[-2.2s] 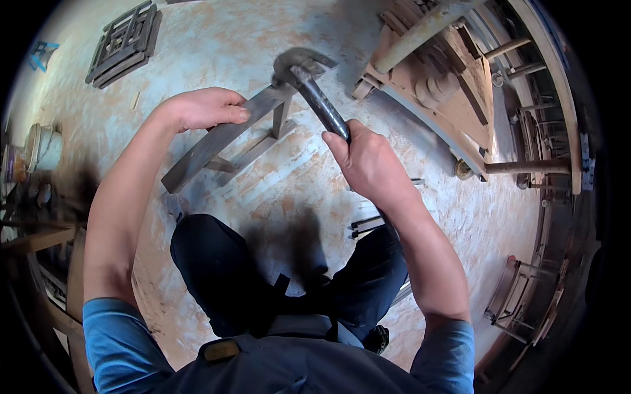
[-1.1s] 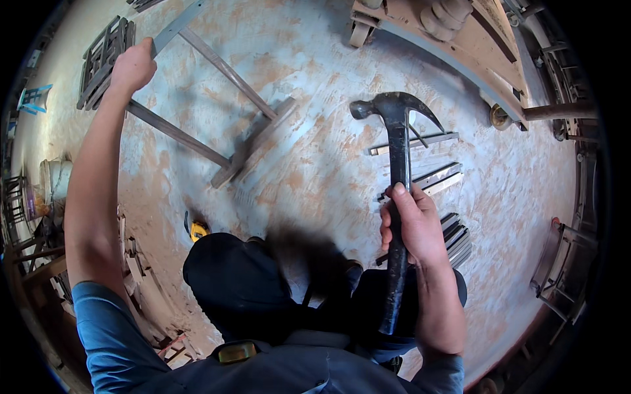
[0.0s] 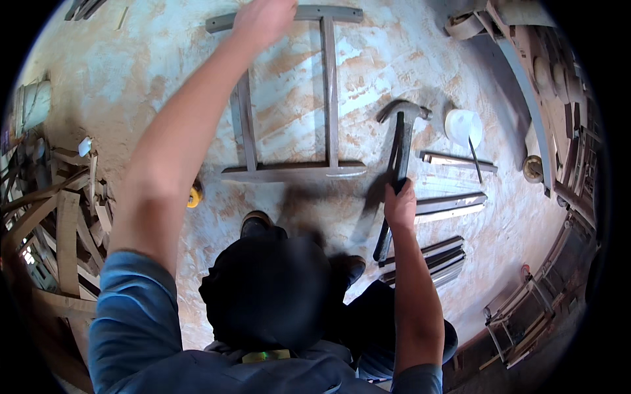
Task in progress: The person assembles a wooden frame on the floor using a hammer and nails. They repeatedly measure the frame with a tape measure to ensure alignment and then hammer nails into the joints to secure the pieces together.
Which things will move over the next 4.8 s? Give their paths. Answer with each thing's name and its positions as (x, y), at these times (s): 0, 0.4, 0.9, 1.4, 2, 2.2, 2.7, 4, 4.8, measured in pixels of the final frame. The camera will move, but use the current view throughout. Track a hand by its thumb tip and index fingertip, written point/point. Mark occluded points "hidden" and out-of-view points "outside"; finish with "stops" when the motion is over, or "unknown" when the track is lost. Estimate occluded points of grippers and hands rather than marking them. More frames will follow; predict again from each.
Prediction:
yellow tape measure: (194, 197) (193, 192) (204, 218) (255, 222) (200, 231) (204, 234) (205, 216) (206, 212) (193, 214)
left hand: (287, 14)/(285, 14) (207, 198)/(186, 174) (199, 213)/(213, 195) (255, 224)/(264, 206) (206, 226)/(210, 226) (213, 221)/(214, 226) (213, 199)/(216, 204) (217, 192)/(218, 196) (202, 191)/(204, 195)
right hand: (388, 185)/(402, 180) (394, 191)/(406, 180) (340, 211)/(338, 207) (281, 229)/(280, 225) (409, 106)/(400, 115) (408, 91)/(397, 93) (380, 153)/(375, 148) (394, 178)/(389, 172) (396, 181)/(393, 178)

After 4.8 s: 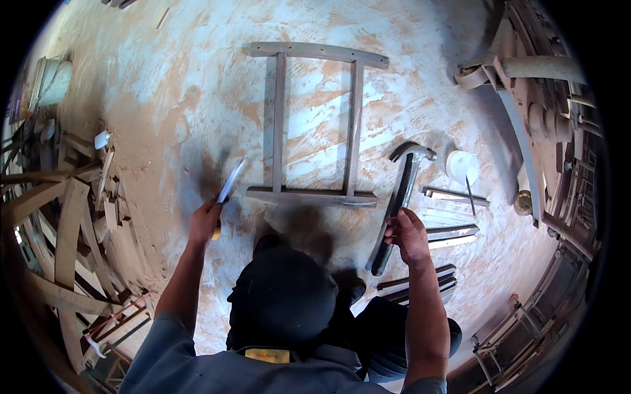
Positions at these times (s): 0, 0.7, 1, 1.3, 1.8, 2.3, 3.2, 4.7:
wooden frame: (317, 123) (317, 123) (315, 130) (329, 110) (420, 76) (446, 115) (420, 114) (379, 40)
left hand: (220, 206)/(220, 210) (284, 107)/(265, 103) (280, 96)/(269, 93) (280, 78)/(266, 64) (318, 52)/(296, 35) (351, 92)/(333, 71) (332, 94)/(316, 75) (283, 37)/(274, 21)
right hand: (401, 211)/(397, 209) (384, 234)/(388, 233) (386, 241)/(387, 237) (392, 233)/(390, 229) (391, 231)/(387, 226) (390, 232)/(385, 227) (390, 231)/(386, 226) (388, 236)/(383, 237)

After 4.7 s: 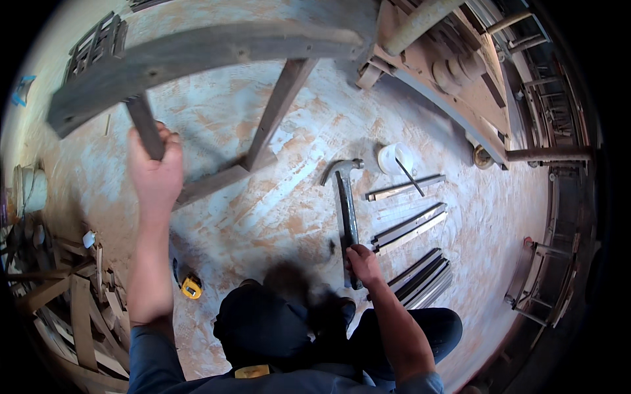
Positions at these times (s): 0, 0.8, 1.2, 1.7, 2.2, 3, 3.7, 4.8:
wooden frame: (212, 118) (254, 134) (227, 144) (237, 168) stops
yellow tape measure: (191, 287) (191, 287) (191, 287) (191, 287) (191, 287) (253, 282) (200, 305) (200, 281)
left hand: (172, 137)/(161, 129) (204, 153)/(196, 150) (192, 146)/(186, 137) (205, 156)/(196, 157) (192, 263)/(178, 249) (261, 283)/(261, 268) (206, 292)/(209, 297) (200, 263)/(204, 268)
right hand: (350, 249)/(349, 252) (344, 243)/(343, 242) (352, 247)/(348, 247) (358, 251)/(357, 251) (343, 254)/(343, 253) (262, 283)/(263, 281) (323, 161)/(322, 166) (329, 218)/(330, 214)

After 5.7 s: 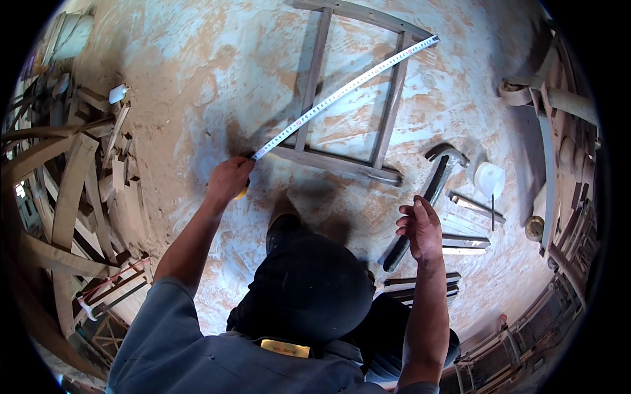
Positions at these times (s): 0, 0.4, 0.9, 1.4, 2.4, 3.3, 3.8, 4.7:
wooden frame: (351, 91) (351, 91) (351, 91) (351, 91) (416, 64) (384, 86) stops
claw hammer: (427, 197) (427, 197) (427, 197) (427, 197) (472, 227) (590, 200) (544, 146) (532, 159)
yellow tape measure: (242, 187) (241, 187) (227, 193) hidden hidden (177, 234) stops
left hand: (251, 163)/(249, 169) (252, 163)/(250, 168) (233, 170)/(235, 177) (257, 125)/(241, 110) (335, 56)/(324, 37) (346, 70)/(349, 64) (349, 79)/(350, 60) (345, 79)/(358, 68)
right hand: (419, 201)/(412, 196) (417, 202)/(411, 196) (415, 205)/(412, 203) (409, 211)/(426, 210) (460, 228)/(456, 232) (556, 312)/(588, 236) (552, 278)/(572, 215) (544, 272)/(569, 216)

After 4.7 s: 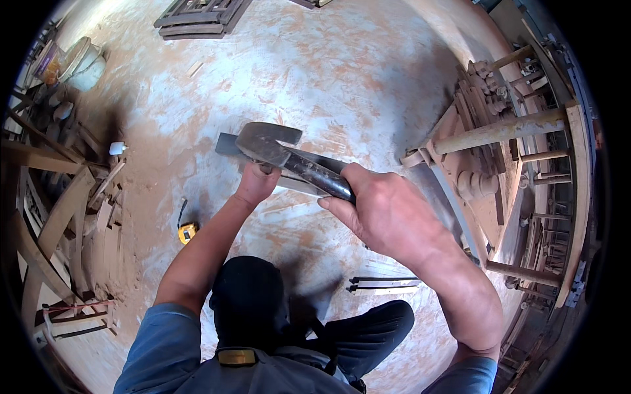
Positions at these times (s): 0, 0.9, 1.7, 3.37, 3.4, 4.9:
wooden frame: (296, 172) (304, 170) (306, 171) (275, 181) stops
claw hammer: (315, 175) (414, 216) (378, 201) (340, 267) (340, 266) (329, 262)
yellow tape measure: (187, 231) hidden hidden hidden hidden (232, 271)
left hand: (277, 168)/(284, 161) (273, 158)/(273, 158) (278, 159)/(279, 158) (251, 171)/(234, 174) (248, 174)/(233, 176) (234, 272)/(237, 264)
right hand: (331, 205)/(355, 190) (410, 241)/(425, 242) (375, 227)/(393, 231) (338, 270)/(347, 267) (339, 271)/(347, 268) (257, 263)/(260, 265)

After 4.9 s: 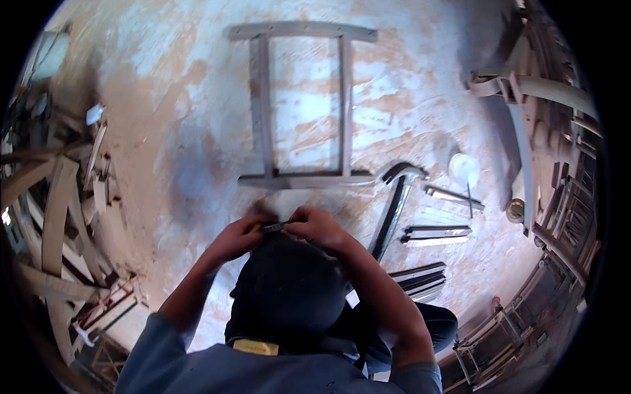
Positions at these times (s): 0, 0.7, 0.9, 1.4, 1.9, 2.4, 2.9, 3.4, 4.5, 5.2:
yellow tape measure: (258, 230) (223, 222) (223, 219) (225, 220) (230, 217) (231, 219) (231, 219) (228, 220) (207, 196) hidden
left hand: (261, 236)/(264, 221) (227, 197)/(231, 205) (227, 192)/(229, 200) (229, 191)/(230, 200) (234, 191)/(236, 198) (234, 195)/(236, 193) (235, 195)/(236, 193) (233, 195)/(235, 195) (213, 157)/(198, 141) (273, 86)/(264, 80)
right hand: (290, 223)/(294, 221) (370, 156)/(365, 153) (372, 174)/(367, 170) (374, 193)/(368, 189) (380, 198)/(376, 194) (378, 200)/(374, 196) (376, 203)/(373, 199) (374, 204)/(370, 201) (384, 218)/(397, 216) (379, 227)/(390, 222)

